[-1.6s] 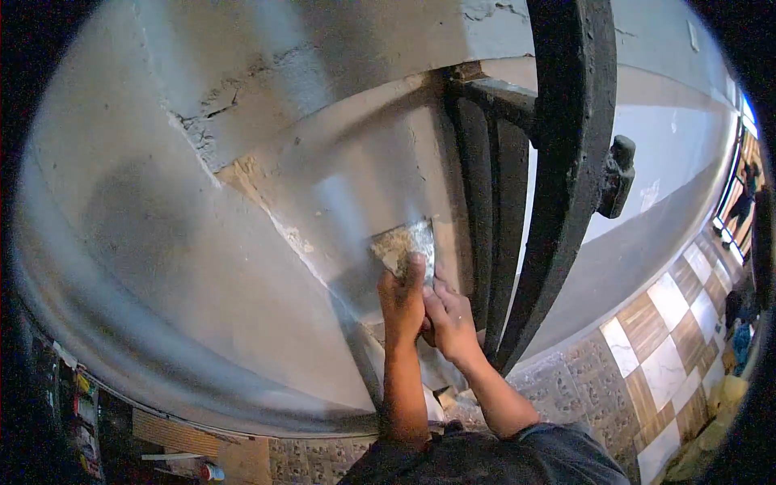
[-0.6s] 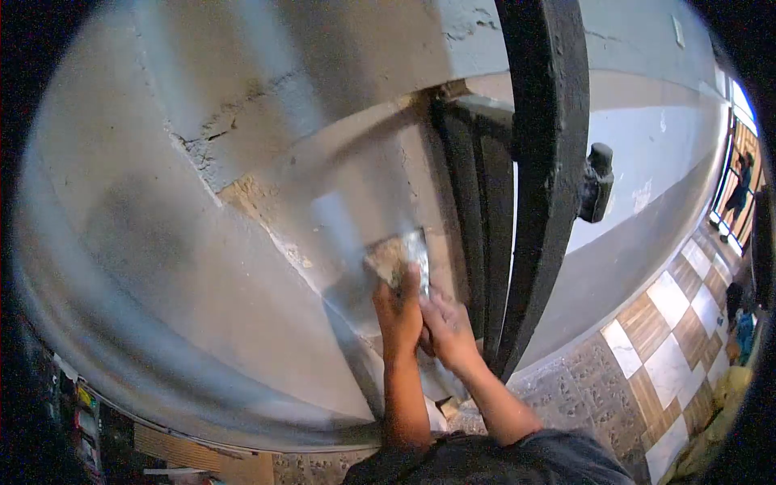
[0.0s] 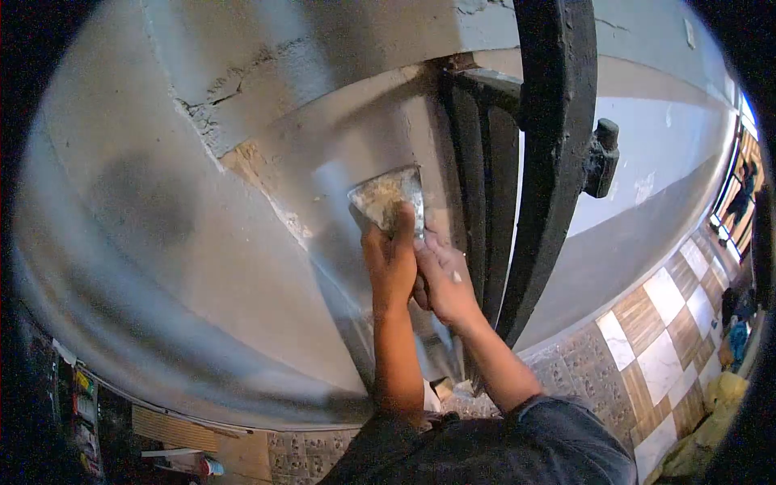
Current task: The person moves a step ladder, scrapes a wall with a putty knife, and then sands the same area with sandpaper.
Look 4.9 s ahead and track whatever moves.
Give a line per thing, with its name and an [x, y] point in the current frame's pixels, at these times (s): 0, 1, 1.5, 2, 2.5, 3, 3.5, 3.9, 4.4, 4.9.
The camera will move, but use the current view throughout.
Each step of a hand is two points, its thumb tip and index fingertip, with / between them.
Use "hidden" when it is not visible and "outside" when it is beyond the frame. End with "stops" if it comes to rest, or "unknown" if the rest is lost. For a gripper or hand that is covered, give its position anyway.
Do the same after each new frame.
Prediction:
plaster-stained putty knife with wooden handle: [395, 212] [404, 223] [406, 224] [408, 227] [402, 188] [412, 237] [418, 249] [412, 244] [417, 251] [418, 214]
left hand: [408, 216]/[411, 221] [419, 226]/[419, 233] [420, 222]/[422, 233] [420, 216]/[423, 225] [421, 192]/[425, 201] [428, 234]/[426, 235] [429, 241]/[426, 243] [425, 243]/[429, 250] [430, 239]/[428, 244] [438, 219]/[434, 227]
right hand: [417, 254]/[403, 260] [424, 262]/[413, 261] [423, 259]/[411, 259] [433, 247]/[422, 257] [428, 234]/[412, 248] [431, 273]/[421, 270] [439, 276]/[430, 276] [429, 277]/[416, 274] [435, 278]/[426, 275] [439, 259]/[427, 268]

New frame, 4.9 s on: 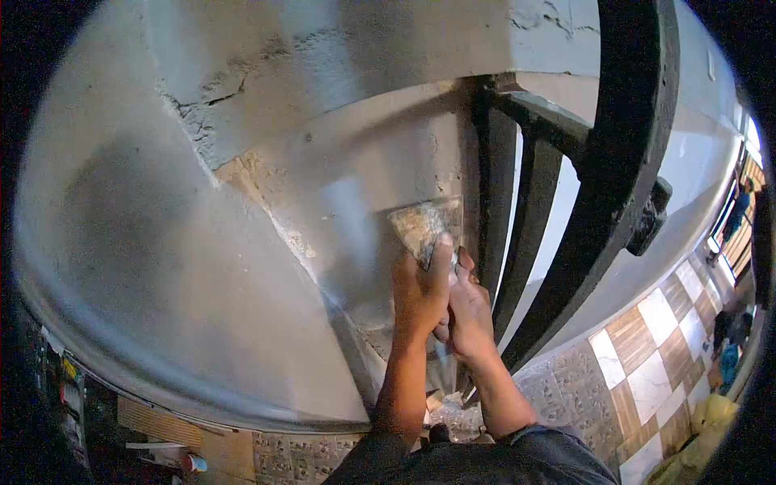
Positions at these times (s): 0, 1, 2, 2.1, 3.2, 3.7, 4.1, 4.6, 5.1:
plaster-stained putty knife with wooden handle: [432, 239] [429, 250] [434, 262] [432, 282] [415, 238] [428, 271] [426, 276] [421, 261] [428, 265]
left hand: [455, 249]/[447, 254] [455, 259]/[442, 263] [446, 268]/[449, 277] [444, 284]/[433, 285] [434, 238]/[411, 232] [441, 269]/[424, 263] [439, 266]/[426, 261] [437, 261]/[429, 259] [441, 255]/[413, 242]
right hand: [450, 288]/[436, 294] [449, 298]/[435, 294] [451, 309]/[442, 317] [438, 337]/[436, 329] [444, 274]/[422, 288] [451, 301]/[424, 308] [444, 307]/[423, 309] [444, 303]/[424, 301] [447, 290]/[423, 301]

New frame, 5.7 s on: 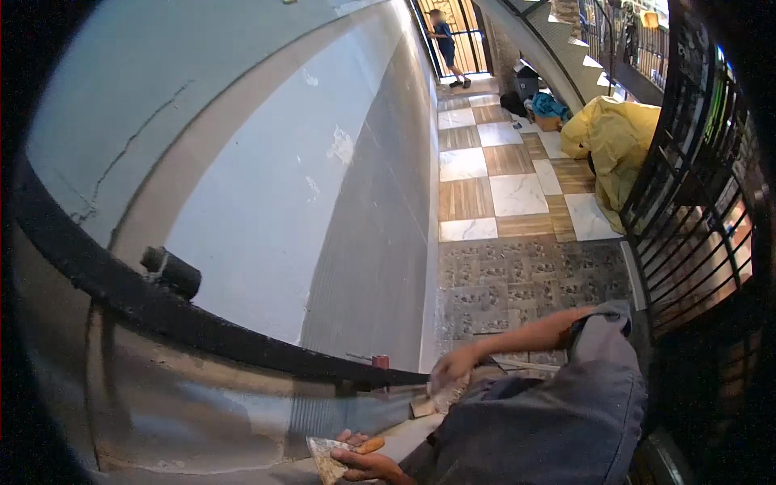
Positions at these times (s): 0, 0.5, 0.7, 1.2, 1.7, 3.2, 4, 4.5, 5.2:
plaster-stained putty knife with wooden handle: [336, 456] [376, 422] [394, 390] [352, 422] [283, 462] [234, 394] [248, 395] [247, 400] [237, 396]
left hand: [331, 450]/[326, 440] [374, 416]/[379, 404] [397, 385]/[397, 374] [349, 413]/[345, 403] [281, 458]/[283, 445] [228, 387]/[250, 385] [241, 391]/[259, 386] [255, 424]/[249, 411] [273, 443]/[258, 441]
right hand: [446, 386]/[437, 384] [486, 332]/[484, 327] [474, 311]/[475, 308] [415, 402]/[392, 395] [351, 466]/[332, 453] [270, 397]/[264, 390] [282, 399]/[274, 390] [275, 407]/[269, 404] [231, 393]/[232, 397]

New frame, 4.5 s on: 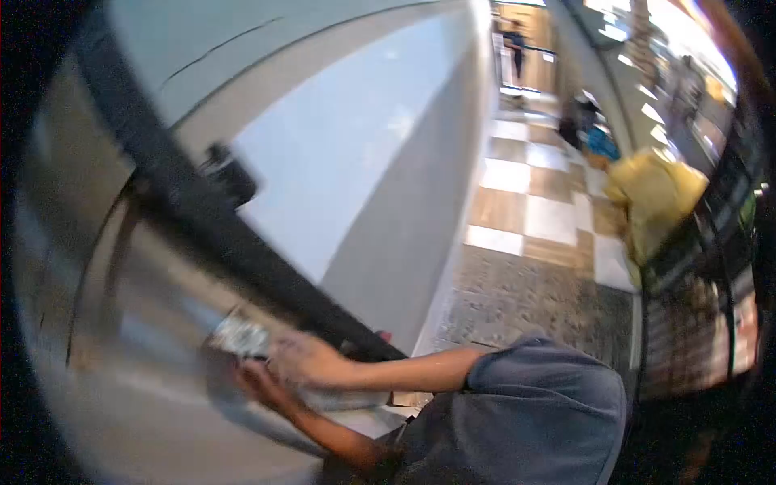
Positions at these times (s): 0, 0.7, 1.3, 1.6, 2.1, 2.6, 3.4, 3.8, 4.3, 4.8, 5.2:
plaster-stained putty knife with wooden handle: [246, 338] [239, 332] [224, 315] [230, 318] [233, 325] [233, 319] [228, 319] [229, 328] [222, 326] [233, 334] [246, 324]
left hand: [247, 365]/[243, 352] [261, 387]/[245, 382] [246, 352]/[244, 361] [258, 352]/[257, 368] [266, 350]/[265, 365] [258, 357]/[251, 360] [261, 356]/[250, 356] [262, 363]/[250, 362] [264, 362]/[256, 364] [253, 374]/[261, 354] [252, 356]/[248, 342]
right hand: [274, 352]/[268, 348] [234, 327]/[233, 331] [220, 305]/[225, 305] [225, 308]/[231, 312] [226, 310]/[230, 314] [237, 316]/[241, 325] [231, 320]/[233, 325] [229, 325]/[231, 333] [221, 330]/[228, 339] [254, 355]/[255, 338] [284, 349]/[276, 321]

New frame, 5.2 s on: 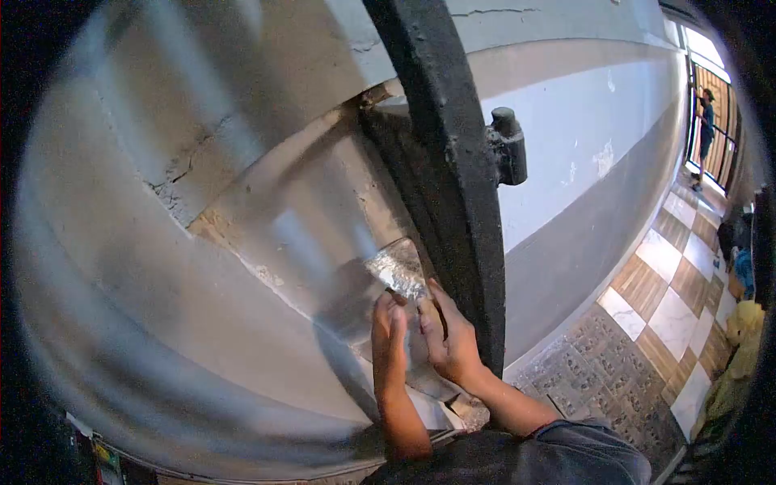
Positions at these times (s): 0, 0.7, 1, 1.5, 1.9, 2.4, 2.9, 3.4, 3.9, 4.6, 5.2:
plaster-stained putty knife with wooden handle: [405, 278] [375, 259] [386, 265] [383, 274] [383, 266] [382, 269] [385, 265] [382, 265] [375, 287] [408, 341] [423, 387]
left hand: [395, 308]/[393, 292] [387, 257]/[398, 251] [401, 260]/[405, 251] [402, 266]/[410, 256] [401, 260]/[414, 257] [397, 255]/[406, 251] [403, 263]/[414, 257] [402, 258]/[411, 253] [389, 274]/[398, 267] [414, 337]/[428, 333] [440, 384]/[441, 375]
right hand: [427, 317]/[434, 289] [406, 301]/[409, 271] [420, 308]/[418, 277] [418, 312]/[413, 285] [420, 310]/[414, 282] [418, 305]/[408, 282] [419, 308]/[411, 285] [419, 306]/[409, 280] [414, 321]/[403, 296] [448, 382]/[438, 359] [590, 388]/[587, 390]

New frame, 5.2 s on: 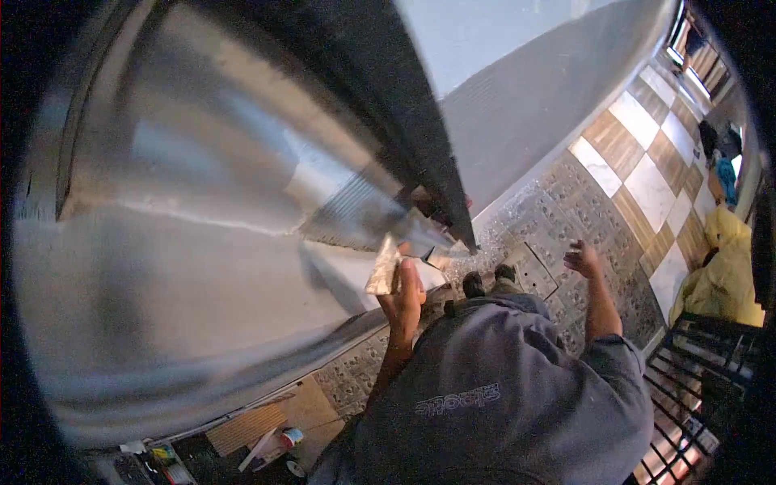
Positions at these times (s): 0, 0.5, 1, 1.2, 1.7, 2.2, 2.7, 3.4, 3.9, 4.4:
plaster-stained putty knife with wooden handle: [388, 267] [471, 291] [410, 281] [433, 270] [418, 258] [431, 237] [311, 291] [273, 185] [247, 166] [247, 154]
flat rectangular steel scraper: hidden hidden hidden hidden hidden hidden [350, 221] [312, 138] [299, 114] [292, 108]
left hand: [407, 260]/[407, 246] [451, 281]/[461, 264] [422, 264]/[418, 254] [441, 263]/[439, 255] [436, 251]/[437, 247] [451, 237]/[443, 225] [326, 284]/[325, 249] [300, 160]/[288, 165] [262, 130]/[261, 136] [258, 123]/[255, 129]
right hand: [575, 247]/[571, 248] [496, 206]/[496, 209] [448, 174]/[446, 167] [439, 177]/[438, 169] [568, 214]/[572, 204] [560, 259]/[559, 260] [381, 240]/[379, 208] [329, 135]/[326, 126] [312, 122]/[308, 102] [310, 117]/[304, 102]

